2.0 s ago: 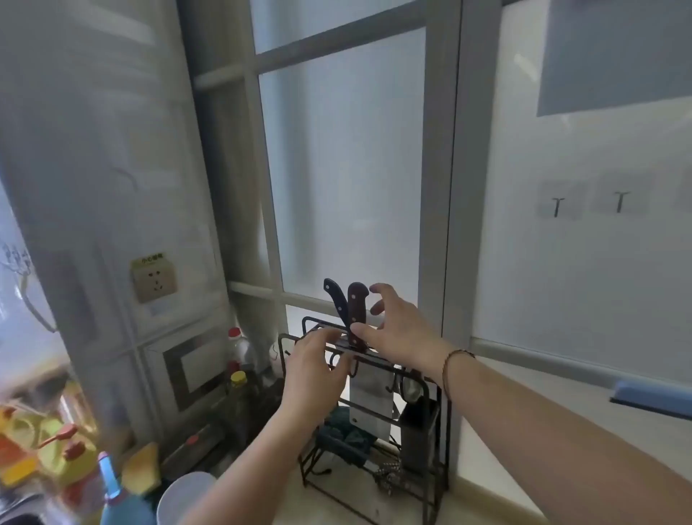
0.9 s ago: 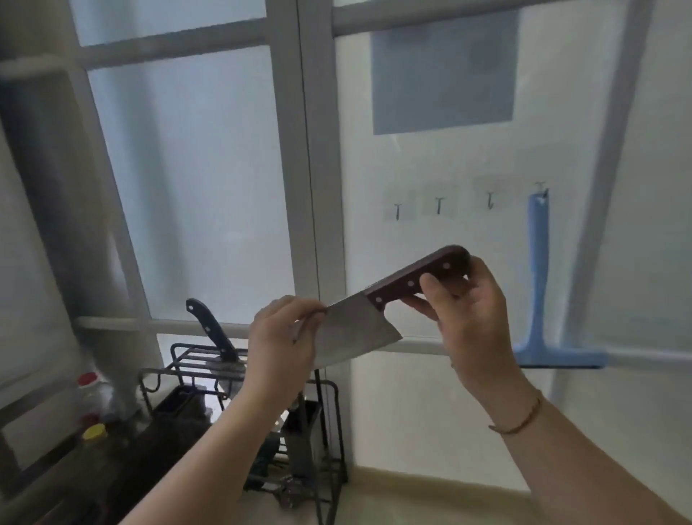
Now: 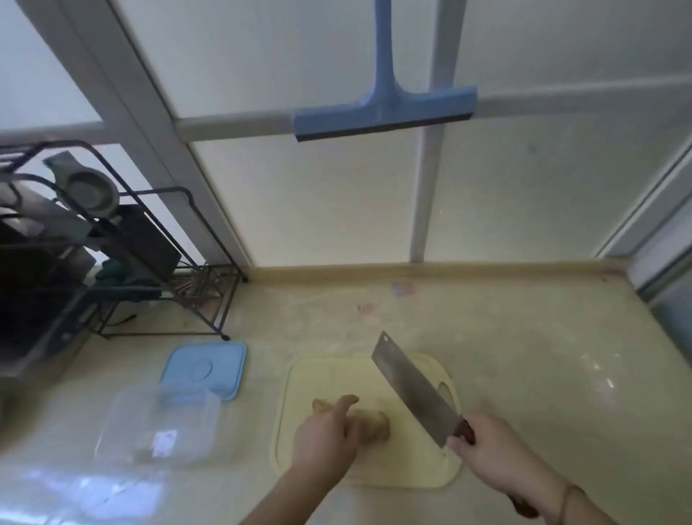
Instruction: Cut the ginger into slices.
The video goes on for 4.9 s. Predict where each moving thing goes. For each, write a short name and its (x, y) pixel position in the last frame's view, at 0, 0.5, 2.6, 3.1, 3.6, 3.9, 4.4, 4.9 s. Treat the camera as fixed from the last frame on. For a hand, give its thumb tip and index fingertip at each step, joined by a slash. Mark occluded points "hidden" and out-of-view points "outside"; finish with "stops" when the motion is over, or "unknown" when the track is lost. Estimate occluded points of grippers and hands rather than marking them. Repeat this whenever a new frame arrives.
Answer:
cleaver with brown wooden handle: (429, 406) (409, 423) hidden hidden (384, 439) (402, 470) (385, 440) (377, 421)
left hand: (360, 411)/(358, 390) (382, 436)/(360, 402) (367, 430)/(351, 406) (367, 430)/(351, 408) (371, 432)/(353, 412) (373, 429)/(352, 401) (370, 430)/(346, 406) (373, 429)/(352, 404)
right hand: (446, 439)/(460, 448) (427, 454)/(439, 460) unknown

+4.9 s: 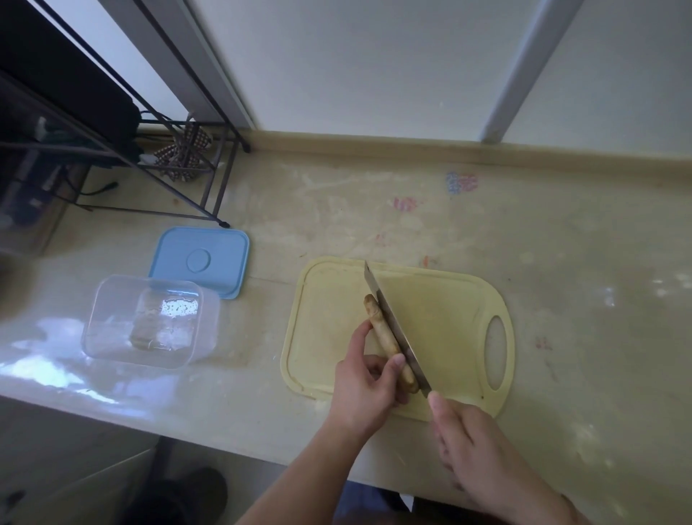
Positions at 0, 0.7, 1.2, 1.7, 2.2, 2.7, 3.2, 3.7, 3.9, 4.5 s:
cleaver with brown wooden handle: (403, 343) (407, 353) (413, 337) (461, 332) (505, 316) (516, 309) (449, 351) (414, 359) (418, 359) (409, 358)
ginger root: (389, 342) (388, 344) (380, 347) (372, 342) (378, 357) (378, 357) (367, 335) (357, 334) (356, 336) (350, 343)
long thin ginger offcut: hidden hidden (442, 349) (442, 349) (445, 346) (452, 289) (435, 292) stops
left hand: (398, 354)/(375, 320) (398, 356)/(375, 321) (388, 364)/(371, 330) (378, 351)/(350, 308) (418, 328)/(419, 322) (419, 298)/(418, 288) (363, 345)/(356, 322) (388, 347)/(387, 322) (390, 348)/(388, 326) (383, 346)/(391, 335)
right hand: (433, 391)/(430, 448) (428, 396)/(440, 446) (445, 375)/(460, 417) (485, 378)/(482, 418) (536, 375)/(530, 411) (526, 364)/(529, 404) (468, 392)/(486, 423) (426, 407)/(450, 447) (433, 401)/(450, 444) (429, 402)/(447, 456)

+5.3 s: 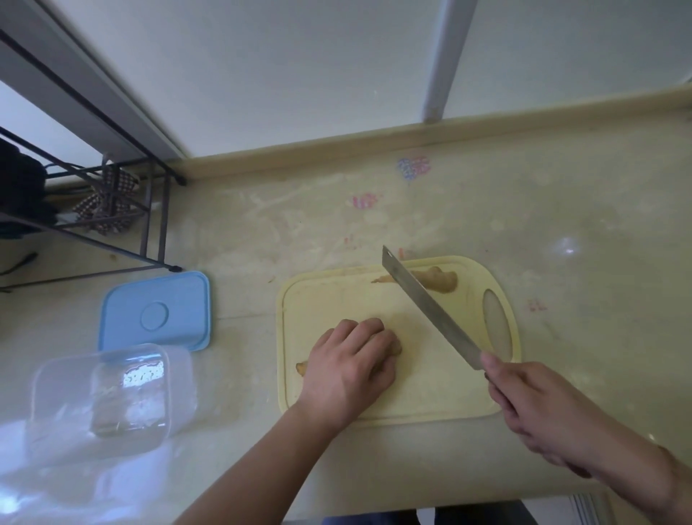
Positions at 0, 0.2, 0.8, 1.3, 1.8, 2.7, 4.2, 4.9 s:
cleaver with brown wooden handle: (443, 322) (423, 343) (425, 369) (426, 371) (424, 361) (419, 364) (408, 338) (413, 354)
left hand: (387, 349)/(388, 337) (396, 348)/(397, 335) (389, 351)/(392, 347) (388, 351)/(392, 348) (388, 351)/(392, 344) (389, 350)/(392, 346) (388, 353)/(387, 347) (387, 351)/(384, 352)
right hand: (476, 355)/(512, 401) (464, 387)/(496, 428) (467, 410)/(491, 463) (471, 413)/(469, 463) (470, 404)/(493, 457) (462, 394)/(474, 454) (453, 383)/(478, 429) (462, 388)/(472, 454)

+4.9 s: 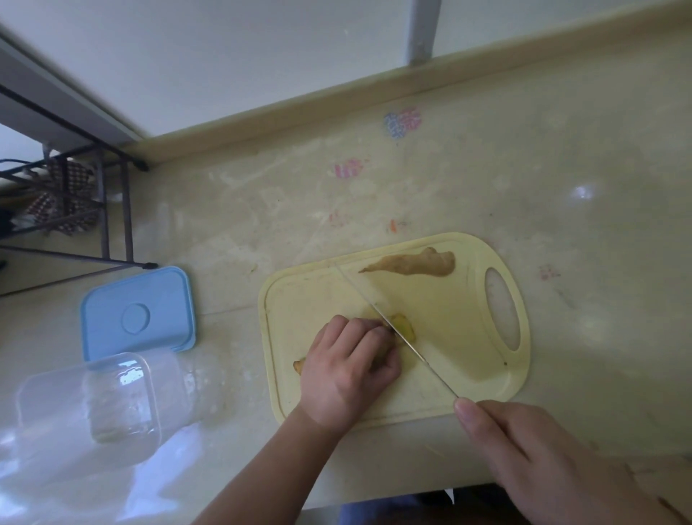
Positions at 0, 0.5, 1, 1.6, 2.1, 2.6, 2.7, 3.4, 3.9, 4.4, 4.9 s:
cleaver with brown wooden handle: (409, 345) (410, 346) (402, 335) (389, 319) (384, 307) (426, 287) (434, 276) (409, 351) (408, 370) (402, 393) (436, 361)
ginger root: (347, 353) (348, 351) (347, 347) (357, 361) (359, 363) (375, 365) stops
left hand: (384, 335)/(381, 336) (385, 335)/(381, 334) (388, 335)/(380, 340) (389, 336)/(382, 342) (389, 337)/(378, 341) (365, 311)/(371, 297) (357, 305)/(361, 288) (406, 338)/(405, 323) (425, 335)/(406, 330) (407, 292)/(409, 305) (272, 211)/(276, 226)
right hand: (464, 388)/(479, 448) (476, 383)/(472, 442) (454, 379)/(481, 433) (440, 370)/(475, 414) (430, 351)/(461, 396) (471, 309)/(490, 381) (479, 303)/(498, 380) (474, 425)/(474, 419) (502, 455)/(467, 411) (526, 501)/(474, 440) (487, 414)/(502, 459)

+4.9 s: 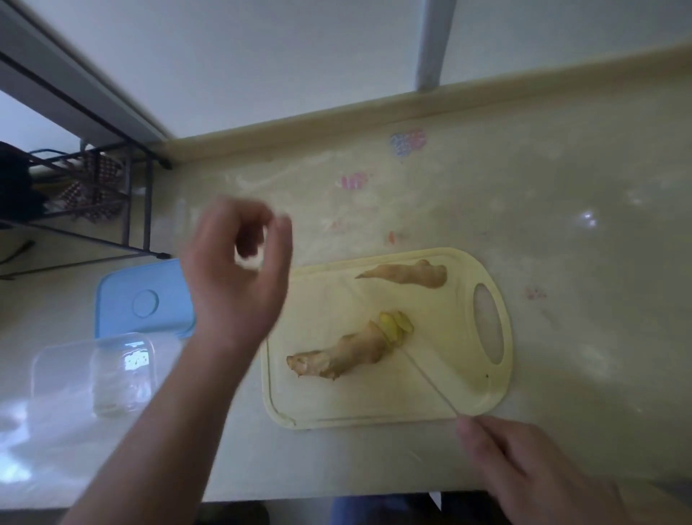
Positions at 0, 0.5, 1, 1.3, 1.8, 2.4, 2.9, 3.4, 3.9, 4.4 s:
cleaver with brown wooden handle: (416, 366) (393, 344) (393, 341) (389, 346) (386, 347) (369, 319) (381, 342) (389, 334) (389, 352) (359, 319)
left hand: (276, 215)/(278, 228) (379, 347)/(377, 341) (377, 345)/(377, 341) stops
right hand: (454, 415)/(471, 464) (428, 394)/(467, 433) (432, 394)/(458, 440) (437, 400)/(444, 445) (456, 410)/(424, 437) (398, 361)/(420, 409) (415, 387)/(452, 438) (425, 390)/(459, 437) (443, 415)/(451, 448) (392, 368)/(417, 419)

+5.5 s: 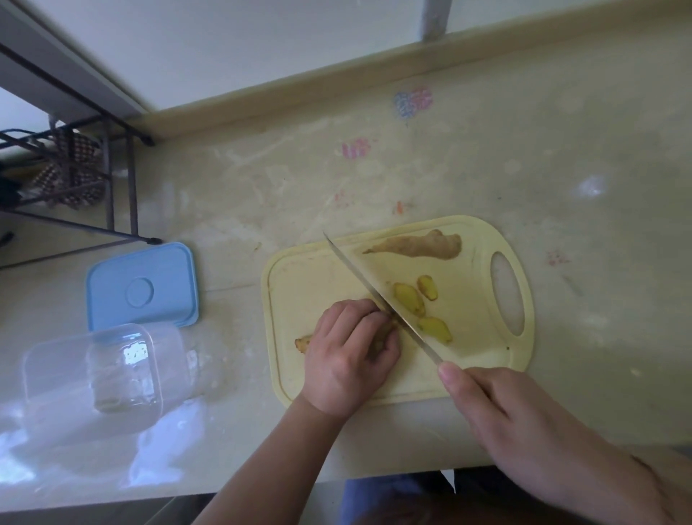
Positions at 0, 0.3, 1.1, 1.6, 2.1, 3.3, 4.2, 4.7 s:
cleaver with brown wooden handle: (395, 311) (399, 323) (376, 288) (392, 323) (384, 309) (406, 305) (395, 330) (370, 301)
right hand: (451, 371)/(483, 421) (449, 378)/(459, 421) (423, 331)/(459, 399) (475, 389)/(441, 414) (423, 345)/(452, 407) (448, 354)/(483, 397) (463, 392)/(491, 441) (410, 346)/(437, 397)

